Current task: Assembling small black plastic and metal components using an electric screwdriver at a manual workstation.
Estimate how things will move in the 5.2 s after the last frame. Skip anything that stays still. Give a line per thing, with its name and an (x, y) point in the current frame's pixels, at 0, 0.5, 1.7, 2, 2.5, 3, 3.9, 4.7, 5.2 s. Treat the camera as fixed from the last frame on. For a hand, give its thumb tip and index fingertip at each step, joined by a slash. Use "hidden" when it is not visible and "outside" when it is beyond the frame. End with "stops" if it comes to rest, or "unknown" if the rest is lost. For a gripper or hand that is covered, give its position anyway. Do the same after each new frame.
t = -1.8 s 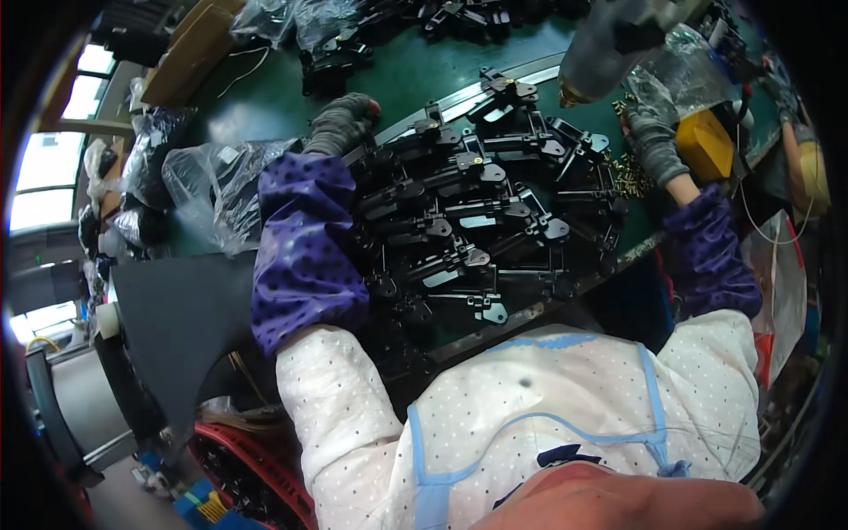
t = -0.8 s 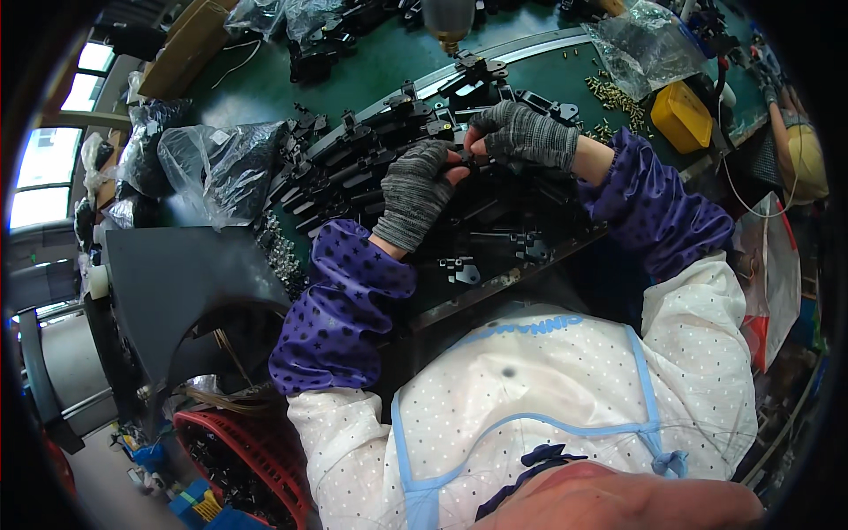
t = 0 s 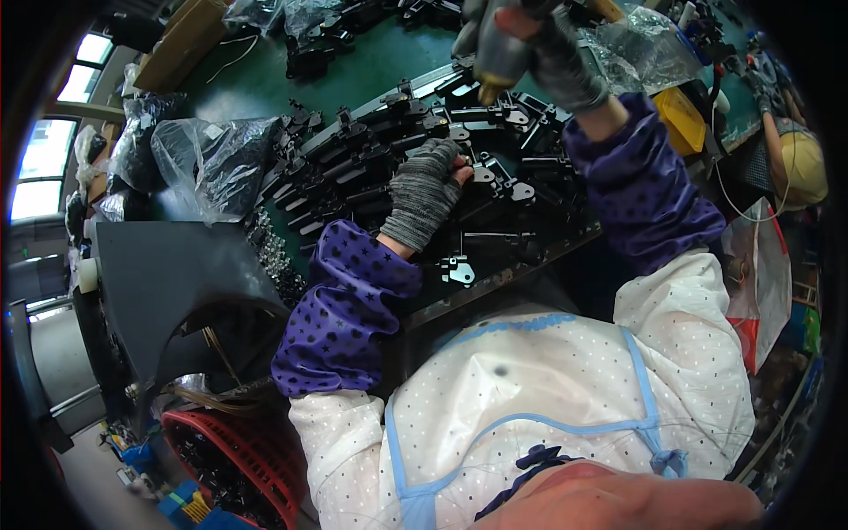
silver electric screwdriver: (504, 46) (478, 70) (592, 27) stops
bunch of black hinge assemblies: (450, 150) (450, 150) (450, 150) (445, 163) (466, 119) (505, 6) hidden hidden hidden
small bunch of black hinge assemblies: (391, 113) (391, 113) (391, 113) (394, 102) (414, 97) (358, 11) hidden hidden hidden
small clear plastic bag: hidden hidden hidden hidden hidden hidden (690, 281) (685, 288) (717, 285)
left hand: (468, 172)/(458, 160) (469, 173)/(458, 160) (453, 164)/(448, 148) (433, 149)/(444, 94) (420, 123)/(424, 85) (401, 26)/(384, 4) (377, 32)/(373, 18) (382, 122)/(378, 98) (391, 131)/(383, 110)
right hand: (494, 21)/outside (463, 66)/(443, 47) (498, 94)/(505, 54) (465, 179)/(431, 138) (499, 150)/(467, 83) (519, 12)/outside (682, 281)/(682, 277) (684, 302)/(696, 305) (728, 289)/(732, 285)

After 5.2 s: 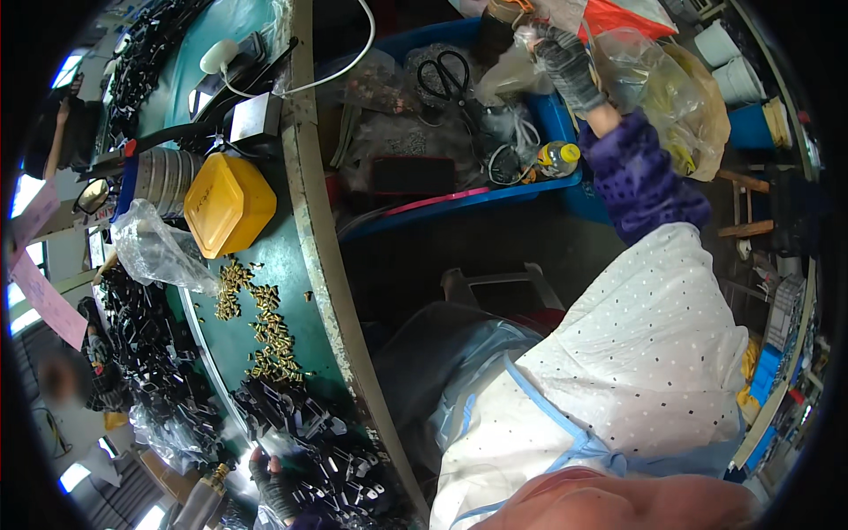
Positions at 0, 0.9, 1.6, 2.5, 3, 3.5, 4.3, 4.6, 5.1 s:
small clear plastic bag: (511, 73) (494, 118) (489, 104) (374, 230) (374, 230) (374, 230) hidden hidden hidden
black hinge assembly with metal plate: (258, 397) (258, 397) (258, 397) (258, 397) (258, 397) (254, 402) (257, 426) stops
left hand: (274, 459)/(261, 447) (304, 508)/(288, 503) (326, 514)/(309, 509) (271, 295)/(257, 270) (262, 441)/(247, 438) (269, 405)/(251, 401) (271, 446)/(266, 453) (254, 444)/(245, 447) (257, 416)/(252, 418)
right hand: (523, 48)/(518, 37) (489, 84)/(489, 80) (488, 72)/(488, 66) (312, 174)/(308, 173) (267, 238)/(259, 230) (230, 361)/(240, 356) (232, 378)/(233, 369) (222, 401)/(224, 390) (248, 414)/(246, 403)

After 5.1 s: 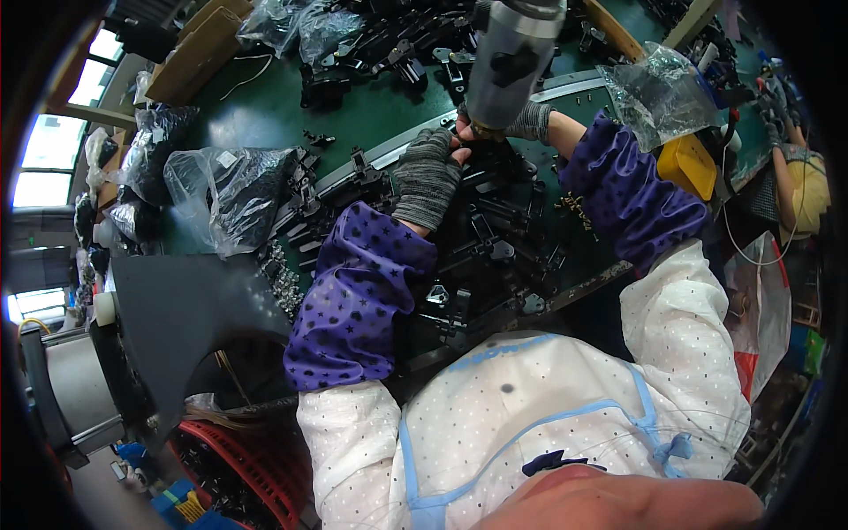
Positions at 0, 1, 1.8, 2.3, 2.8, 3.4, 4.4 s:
silver electric screwdriver: (510, 64) (471, 60) (475, 60) (436, 58) (468, 49) (590, 72) (590, 72)
left hand: (465, 154)/(453, 144) (472, 150)/(458, 143) (470, 147)/(456, 143) (471, 147)/(455, 142) (467, 152)/(457, 139) (372, 117)/(370, 108) (409, 134)/(402, 120)
right hand: (461, 139)/(462, 134) (455, 60)/(444, 35) (459, 61)/(448, 36) (426, 72)/(399, 57) (469, 53)/(429, 25) (563, 169)/(566, 158) (563, 155)/(558, 145)

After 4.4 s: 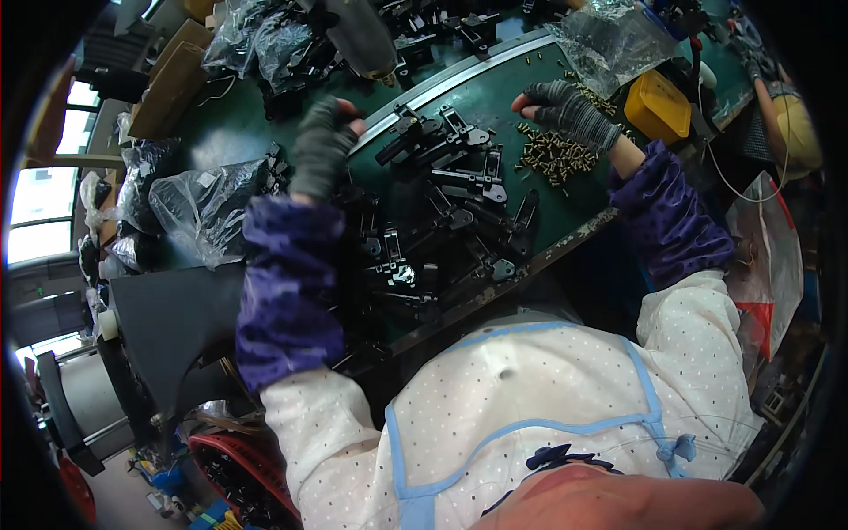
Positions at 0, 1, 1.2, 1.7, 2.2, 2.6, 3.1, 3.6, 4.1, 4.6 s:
silver electric screwdriver: (358, 32) (466, 25) (464, 48) (475, 53) (432, 52) (519, 4) (519, 4) (519, 4) (519, 4) (460, 30)
left hand: (364, 124)/(356, 112) (469, 138)/(452, 133) (469, 138)/(454, 132) (469, 137)/(455, 131) (466, 135)/(452, 128) (300, 130)/(291, 120) (287, 152)/(284, 140) (465, 174)/(464, 157) (476, 184)/(475, 165) (478, 172)/(476, 154)
right hand: (520, 115)/(513, 106) (447, 53)/(444, 7) (440, 43)/(436, 4) (456, 58)/(439, 20) (421, 66)/(401, 44) (495, 116)/(482, 94) (510, 127)/(500, 119) (513, 162)/(507, 159) (492, 171)/(488, 168) (429, 28)/outside

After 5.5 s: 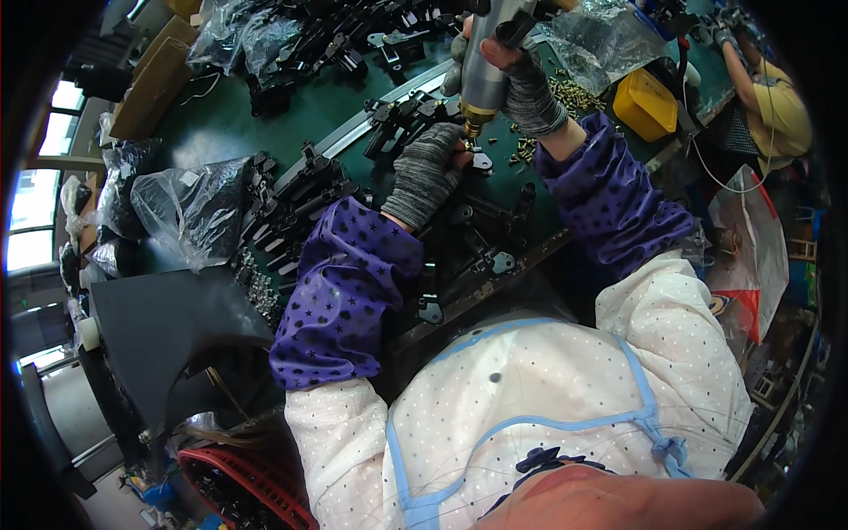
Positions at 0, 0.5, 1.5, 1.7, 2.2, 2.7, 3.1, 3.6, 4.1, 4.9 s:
silver electric screwdriver: (492, 64) (469, 63) (402, 46) (402, 46) (402, 46) (402, 46) (447, 103) (444, 108) (404, 117) outside
left hand: (468, 156)/(460, 143) (469, 157)/(460, 139) (275, 157)/(266, 153) (322, 162)/(314, 146) (437, 224)/(428, 206) (446, 214)/(434, 203) (447, 209)/(436, 200) (448, 210)/(438, 198) (448, 208)/(438, 202) (272, 154)/(255, 155)
right hand: (489, 47)/(463, 34) (467, 60)/(444, 41) (508, 134)/(496, 123) (505, 122)/(498, 116) (444, 195)/(440, 195) (472, 66)/(479, 21) (449, 112)/(398, 86) (442, 132)/(389, 112) (388, 148)/(355, 128) (518, 152)/(510, 137)

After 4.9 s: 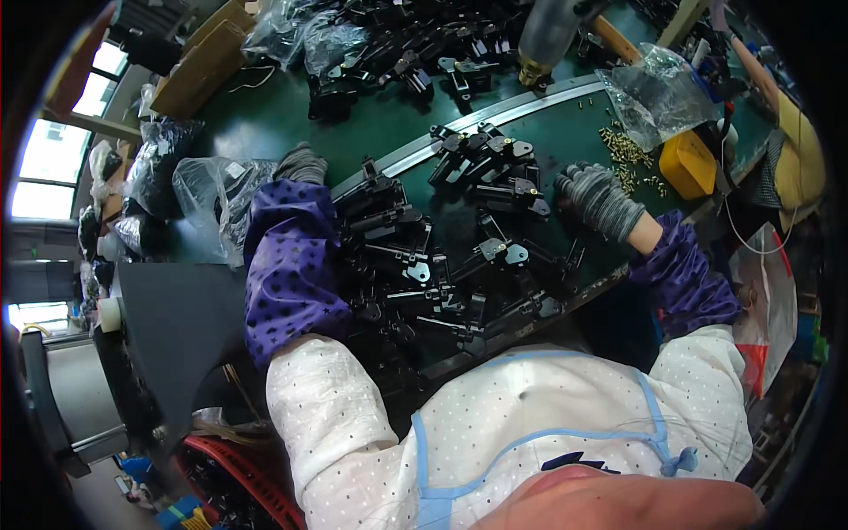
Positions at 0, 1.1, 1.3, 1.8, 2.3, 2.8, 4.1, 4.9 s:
silver electric screwdriver: (551, 33) (551, 33) (551, 33) (551, 33) (584, 127) (615, 175) (583, 171) (568, 141)
left hand: (321, 159)/(304, 158) (552, 269)/(562, 251) (550, 269)/(557, 252) (565, 275)/(571, 251) (560, 250)/(563, 231) (561, 251)/(556, 242) (559, 254)/(560, 237) (609, 197)/(602, 184)
right hand: (567, 198)/(562, 181) (594, 254)/(589, 244) (578, 266)/(571, 258) (574, 161)/(577, 126) (598, 153)/(592, 95) (605, 199)/(607, 146) (576, 212)/(569, 167) (553, 174)/(573, 137)

